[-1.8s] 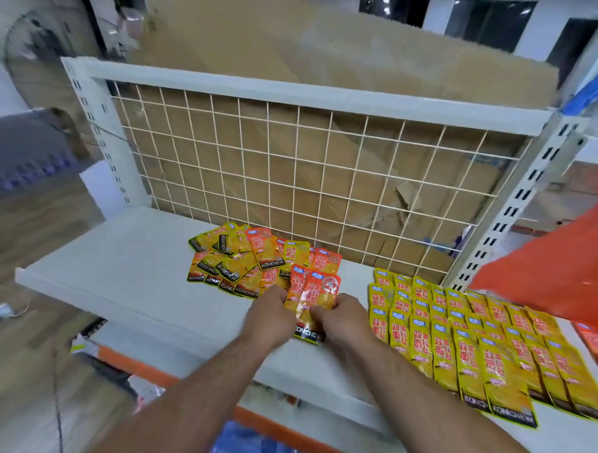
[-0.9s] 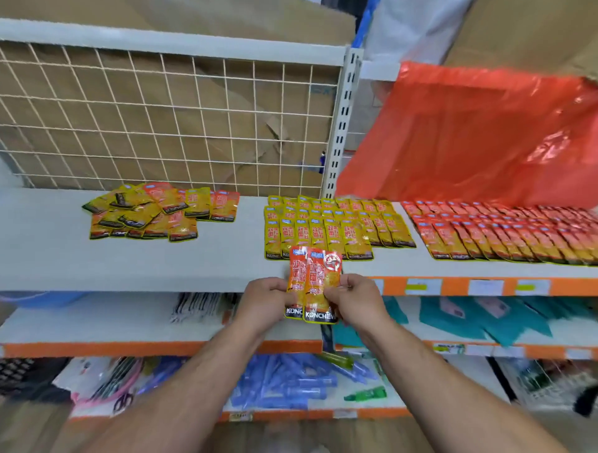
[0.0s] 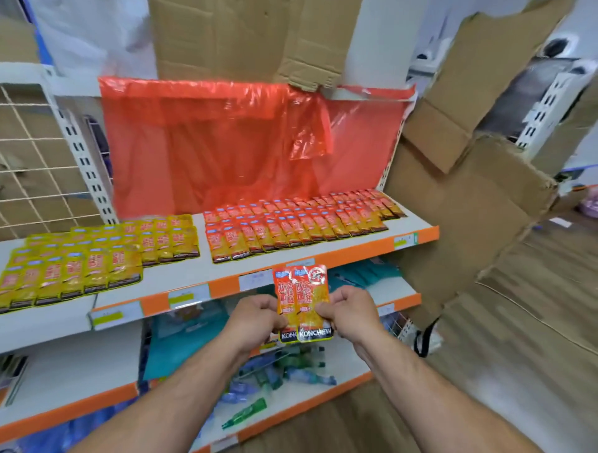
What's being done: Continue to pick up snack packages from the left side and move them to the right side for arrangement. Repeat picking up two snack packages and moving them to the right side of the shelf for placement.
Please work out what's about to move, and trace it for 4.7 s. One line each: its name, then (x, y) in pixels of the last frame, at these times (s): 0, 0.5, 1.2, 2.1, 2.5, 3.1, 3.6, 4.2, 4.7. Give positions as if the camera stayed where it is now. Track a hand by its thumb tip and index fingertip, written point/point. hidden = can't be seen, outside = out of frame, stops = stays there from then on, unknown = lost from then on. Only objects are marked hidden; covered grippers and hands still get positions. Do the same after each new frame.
red snack packet: (286, 305) (357, 236) (385, 207) (384, 210) (388, 209) (393, 208) hidden hidden hidden
red snack packet: (312, 303) (376, 239) (399, 207) (399, 208) (397, 209) (405, 207) hidden hidden hidden
left hand: (284, 323)/(281, 320) (352, 250)/(348, 245) (383, 218)/(381, 212) (382, 214)/(377, 213) (385, 212)/(377, 210) (363, 227)/(343, 218) (257, 272)/(234, 265) (44, 350)/(14, 340) outside
right hand: (313, 307)/(329, 307) (376, 242)/(389, 242) (398, 210)/(404, 211) (393, 211)/(403, 211) (394, 211)/(400, 211) (365, 223)/(355, 208) (269, 262)/(254, 243) (70, 342)/(58, 325) outside

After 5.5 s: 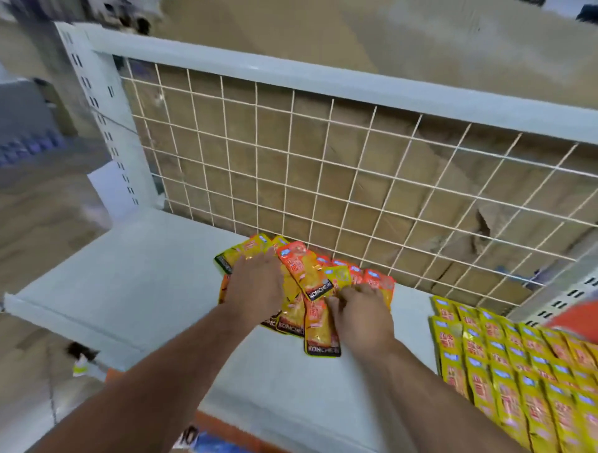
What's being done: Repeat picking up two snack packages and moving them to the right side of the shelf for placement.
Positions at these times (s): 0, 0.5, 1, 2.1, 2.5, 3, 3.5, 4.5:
yellow snack packet: hidden (277, 245) (266, 261) outside outside outside outside outside
yellow snack packet: (338, 278) (337, 283) (353, 284) outside outside outside outside outside
left hand: (277, 277)/(276, 278) (279, 264)/(272, 252) (260, 265)/(259, 262) outside outside outside outside outside
right hand: (331, 296)/(340, 306) (333, 294)/(348, 293) (353, 291)/(358, 296) outside outside outside outside outside

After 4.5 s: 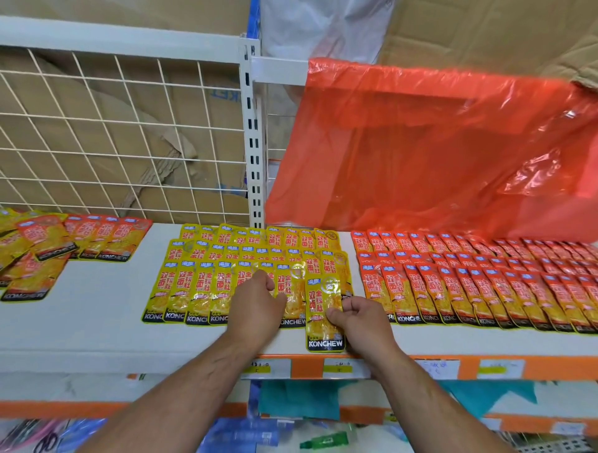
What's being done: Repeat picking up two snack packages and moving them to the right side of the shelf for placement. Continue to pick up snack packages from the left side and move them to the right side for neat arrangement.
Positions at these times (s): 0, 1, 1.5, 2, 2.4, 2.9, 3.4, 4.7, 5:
yellow snack packet: (324, 314) (307, 296) stops
red snack packet: (101, 236) (101, 236) (101, 236) (101, 236) (101, 236) (101, 236) (108, 229) (102, 371) (211, 437)
red snack packet: (124, 238) (124, 238) (124, 238) (124, 238) (124, 238) (124, 238) (126, 233) (141, 384) outside
left hand: (283, 292)/(272, 290) (270, 301)/(265, 298) (256, 318)/(242, 292) (95, 360)/(89, 324) outside (30, 279)/(52, 270) (95, 239)/(92, 230) (93, 378)/(101, 368) (204, 439)/(203, 432)
right hand: (327, 309)/(353, 319) (319, 291)/(326, 299) (279, 320)/(282, 286) (133, 358)/(144, 314) (21, 356)/(44, 314) (84, 271)/(96, 266) (110, 236)/(143, 230) (159, 392)/(152, 407) outside

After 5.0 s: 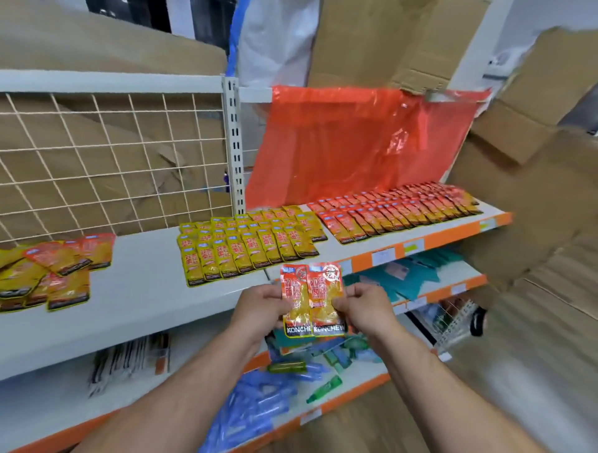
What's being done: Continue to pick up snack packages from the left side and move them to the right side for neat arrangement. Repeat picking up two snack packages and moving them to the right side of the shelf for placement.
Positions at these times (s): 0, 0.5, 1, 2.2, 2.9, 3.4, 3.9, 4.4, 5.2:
red snack packet: (296, 301) (408, 289) (425, 237) (485, 199) (490, 196) (495, 194) (495, 194) hidden hidden
red snack packet: (326, 299) (436, 286) (447, 236) (503, 196) (498, 196) (493, 199) (505, 195) hidden hidden
left hand: (293, 304)/(291, 300) (399, 291)/(399, 290) (420, 238)/(414, 235) (479, 202)/(477, 203) (479, 193)/(474, 197) (475, 198)/(469, 199) (461, 210)/(448, 203) (395, 248)/(376, 242) (188, 305)/(163, 305)
right hand: (335, 305)/(341, 306) (441, 290)/(455, 292) (450, 236)/(457, 234) (502, 201)/(506, 199) (492, 201)/(500, 200) (488, 202)/(493, 201) (474, 204)/(465, 201) (407, 238)/(391, 222) (195, 294)/(182, 288)

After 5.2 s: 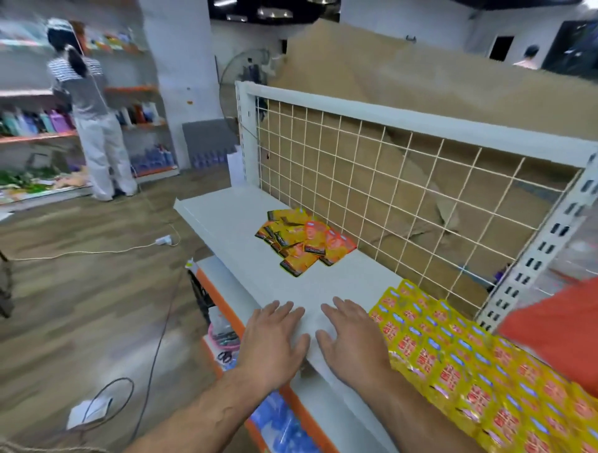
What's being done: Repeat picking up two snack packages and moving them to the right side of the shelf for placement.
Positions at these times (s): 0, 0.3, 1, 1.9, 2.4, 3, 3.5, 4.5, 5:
red snack packet: (316, 236) (316, 236) (316, 236) (304, 250) (305, 252) (355, 310) (382, 322) outside outside
red snack packet: (300, 259) (300, 259) (303, 263) (302, 280) (325, 276) (406, 330) (420, 351) outside outside
left hand: (305, 337)/(300, 318) (294, 282)/(292, 270) (287, 242)/(285, 228) (294, 245)/(299, 244) (296, 254)/(295, 248) (339, 310)/(340, 305) (365, 319)/(364, 315) outside outside/(543, 442)
right hand: (320, 336)/(325, 320) (302, 282)/(308, 266) (296, 249)/(317, 256) (296, 271)/(308, 248) (327, 277)/(330, 275) (408, 336)/(418, 339) (427, 355)/(443, 366) outside outside

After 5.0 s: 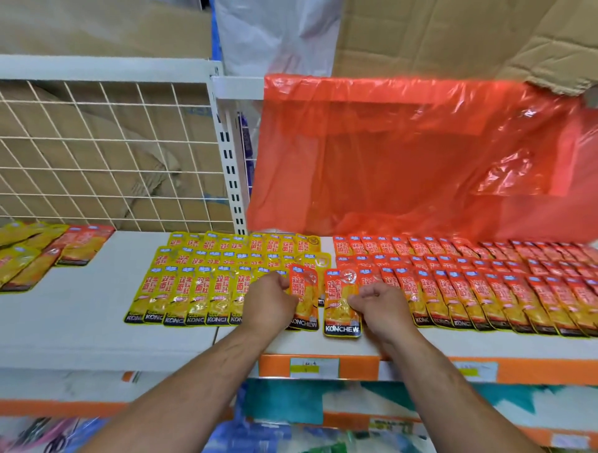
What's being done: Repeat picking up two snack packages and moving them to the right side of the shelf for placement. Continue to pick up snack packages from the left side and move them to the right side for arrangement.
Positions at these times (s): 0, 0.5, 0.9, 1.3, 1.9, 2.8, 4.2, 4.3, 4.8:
red snack packet: (303, 297) (294, 298) (341, 312) (363, 316) (369, 322) (362, 324) hidden hidden hidden
red snack packet: (342, 303) (337, 315) (413, 355) (437, 330) (413, 318) (387, 323) hidden hidden hidden
left hand: (296, 296)/(287, 285) (286, 302)/(279, 299) (331, 312)/(325, 309) (350, 318)/(347, 317) (356, 321)/(347, 322) (342, 318)/(338, 316) outside outside outside
right hand: (347, 295)/(354, 294) (341, 309)/(350, 306) (427, 356)/(431, 355) (444, 325)/(452, 323) (419, 312)/(425, 307) (404, 316)/(410, 318) outside/(19, 352) outside outside

